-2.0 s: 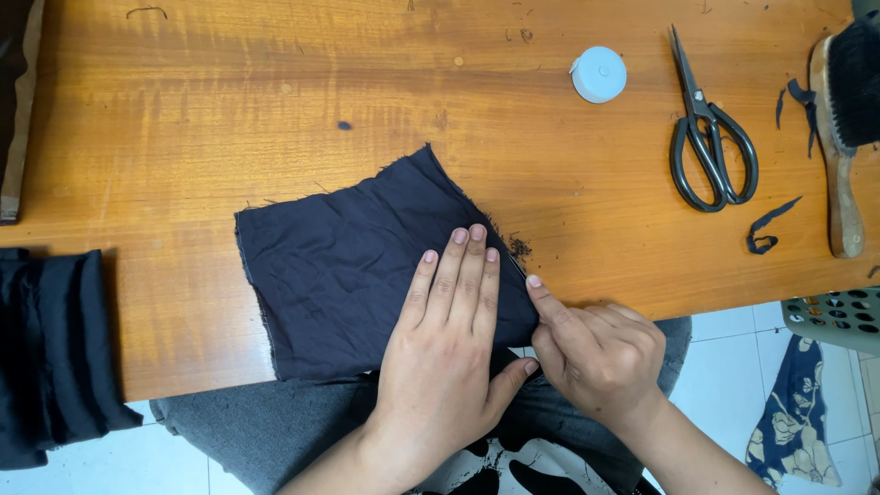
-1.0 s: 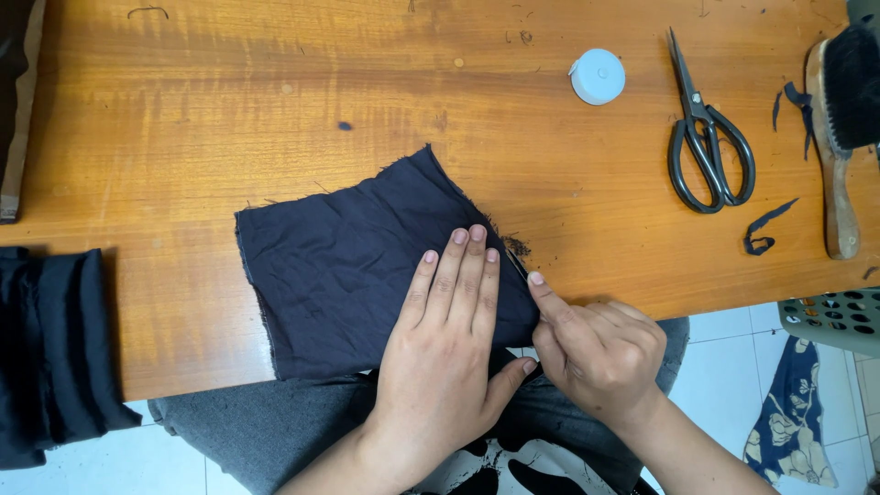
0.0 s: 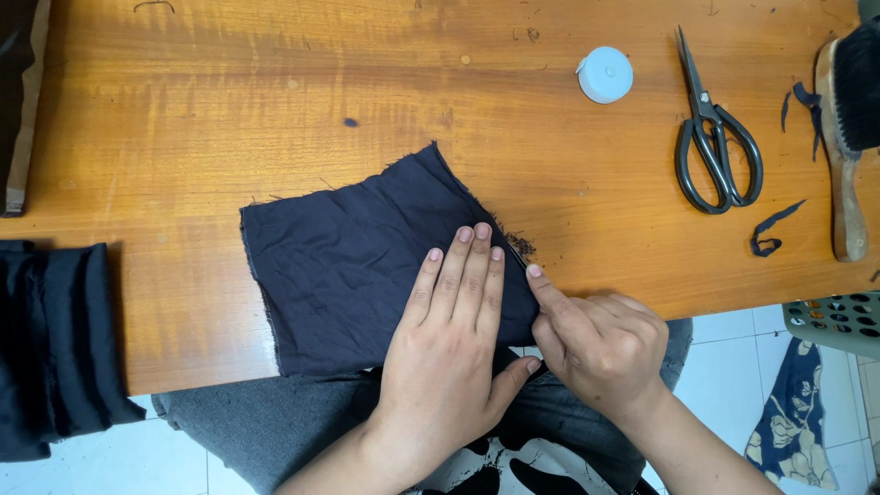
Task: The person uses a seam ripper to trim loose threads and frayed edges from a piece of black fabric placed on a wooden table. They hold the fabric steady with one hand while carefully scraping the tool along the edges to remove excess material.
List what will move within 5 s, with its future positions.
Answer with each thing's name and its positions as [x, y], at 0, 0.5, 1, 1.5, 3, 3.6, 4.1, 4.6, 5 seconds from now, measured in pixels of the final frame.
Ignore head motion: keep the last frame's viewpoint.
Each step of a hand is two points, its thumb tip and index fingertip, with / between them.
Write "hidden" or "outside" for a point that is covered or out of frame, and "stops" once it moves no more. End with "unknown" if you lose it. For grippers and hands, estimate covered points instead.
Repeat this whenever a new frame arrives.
right hand: [556, 294]/[532, 275] [556, 294]/[531, 277] [558, 297]/[535, 281] [552, 295]/[530, 278] [548, 283]/[526, 267] [550, 282]/[526, 261] [547, 282]/[523, 266] [548, 281]/[525, 265] [550, 276]/[525, 259]

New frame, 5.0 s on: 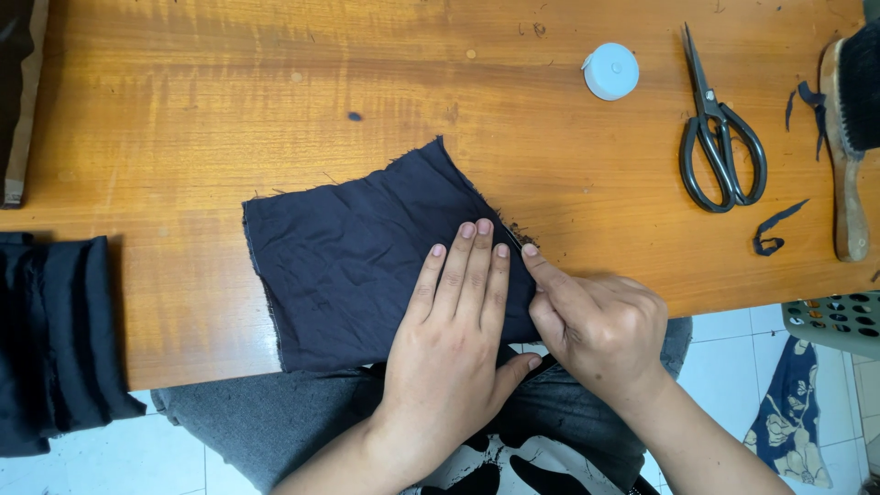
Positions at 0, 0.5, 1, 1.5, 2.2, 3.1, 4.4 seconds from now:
left hand: [543, 355]/[505, 242] [546, 368]/[506, 247] [542, 370]/[506, 248] [538, 377]/[507, 250] [536, 376]/[507, 250] [532, 381]/[506, 252] [530, 384]/[507, 250]

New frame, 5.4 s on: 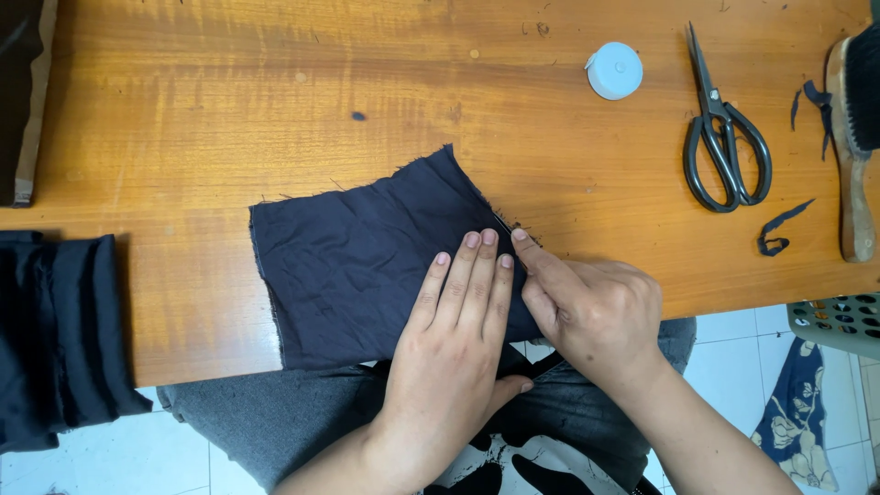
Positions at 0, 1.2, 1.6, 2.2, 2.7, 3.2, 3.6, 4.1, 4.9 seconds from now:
black fabric piece: [393, 269] [414, 280] [402, 274] [396, 268] [397, 268] [396, 268] [392, 264] stops
small thread snips: [507, 227] [586, 270] [533, 263] [522, 238] [520, 240] [518, 242] [514, 231] stops
left hand: [531, 384]/[507, 251] [521, 280]/[496, 192] [518, 278]/[489, 185] [512, 275]/[485, 179] [513, 274]/[486, 178] [514, 272]/[483, 180] stops
right hand: [542, 259]/[519, 239] [584, 294]/[590, 244] [547, 298]/[542, 257] [536, 281]/[529, 242] [531, 284]/[526, 242] [526, 284]/[523, 240] [526, 279]/[521, 237] stops

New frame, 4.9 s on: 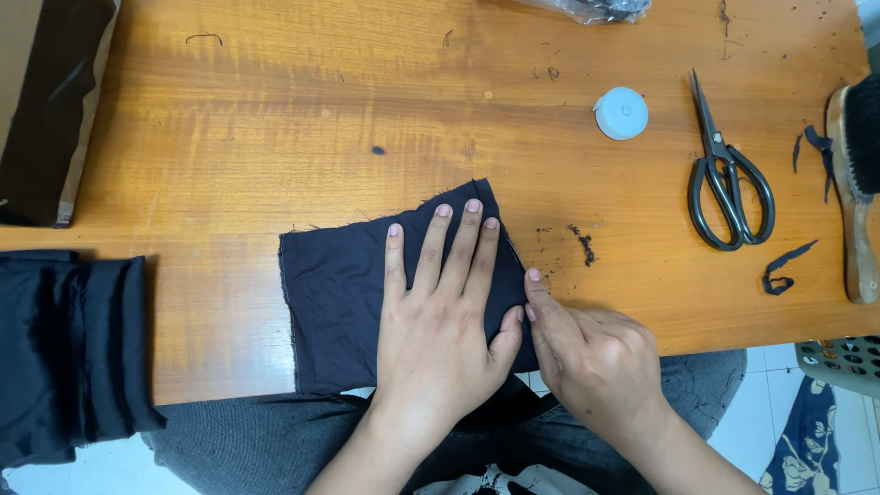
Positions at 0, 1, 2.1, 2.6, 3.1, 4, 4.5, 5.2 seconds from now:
small thread snips: [523, 268] [520, 261] [520, 258] [518, 255] [519, 251] [515, 247] stops
right hand: [535, 311]/[530, 276] [532, 304]/[528, 269] [531, 299]/[527, 263] [531, 295]/[523, 263] [533, 289]/[526, 256] [527, 282]/[520, 250] stops

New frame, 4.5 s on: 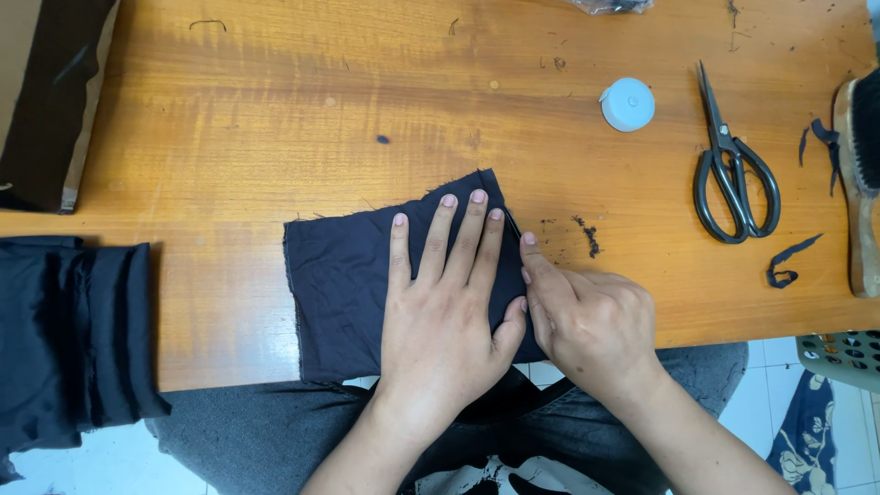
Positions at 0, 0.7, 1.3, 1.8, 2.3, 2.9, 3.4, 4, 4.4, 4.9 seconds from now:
black fabric piece: [408, 283] [408, 284] [412, 285] [422, 292] [412, 308] [383, 310] [391, 384] [363, 354] [416, 368] [441, 283]
small thread snips: [518, 234] [519, 233] [529, 240] [559, 245] [645, 231] [676, 219] [659, 233] [538, 359] [575, 274] [538, 132]
left hand: [523, 298]/[499, 211] [523, 300]/[498, 213] [524, 299]/[501, 211] [545, 311]/[505, 207] [534, 335]/[476, 191] [406, 230]/[370, 214] [332, 308]/[295, 279] [338, 272]/[340, 262] [419, 258]/[415, 289] [451, 132]/[434, 178]
right hand: [532, 273]/[523, 239] [532, 270]/[525, 237] [549, 258]/[540, 235] [569, 269]/[567, 232] [665, 249]/[648, 238] [683, 241]/[670, 226] [667, 244]/[668, 236] [557, 365]/[545, 353] [589, 291]/[552, 299] [477, 174]/[524, 151]

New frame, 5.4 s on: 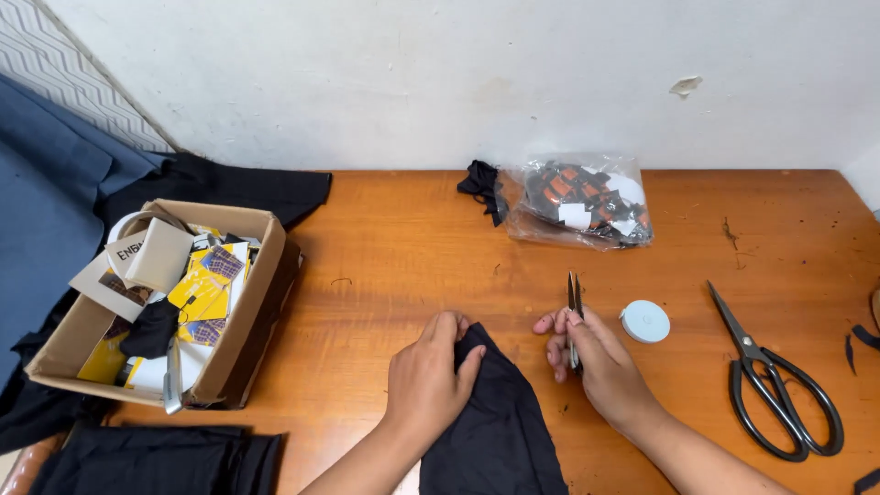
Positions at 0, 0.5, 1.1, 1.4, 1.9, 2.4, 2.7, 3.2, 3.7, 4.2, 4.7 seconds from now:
black fabric piece: [488, 426] [492, 462] outside outside [461, 489] stops
small thread snips: [575, 313] [564, 306] [522, 391] [525, 422] [526, 430] [520, 441] [515, 438] [514, 437] [511, 433] [507, 423] [506, 422]
left hand: [478, 348]/[462, 335] [495, 372]/[476, 377] outside/[478, 395] [513, 450]/[471, 385] [529, 471]/[462, 378] [533, 478]/[465, 375] [542, 490]/[462, 375] [540, 490]/[473, 391] [533, 483]/[472, 380] outside/[469, 382] outside/[468, 381]
right hand: [570, 314]/[560, 335] [552, 311]/[551, 342] [528, 402]/[555, 441] [529, 439]/[514, 404] [529, 448]/[522, 422] [526, 460]/[505, 421] [517, 457]/[505, 420] [515, 456]/[505, 420] [517, 451]/[507, 418] [512, 439]/[504, 415] [513, 437]/[504, 412]

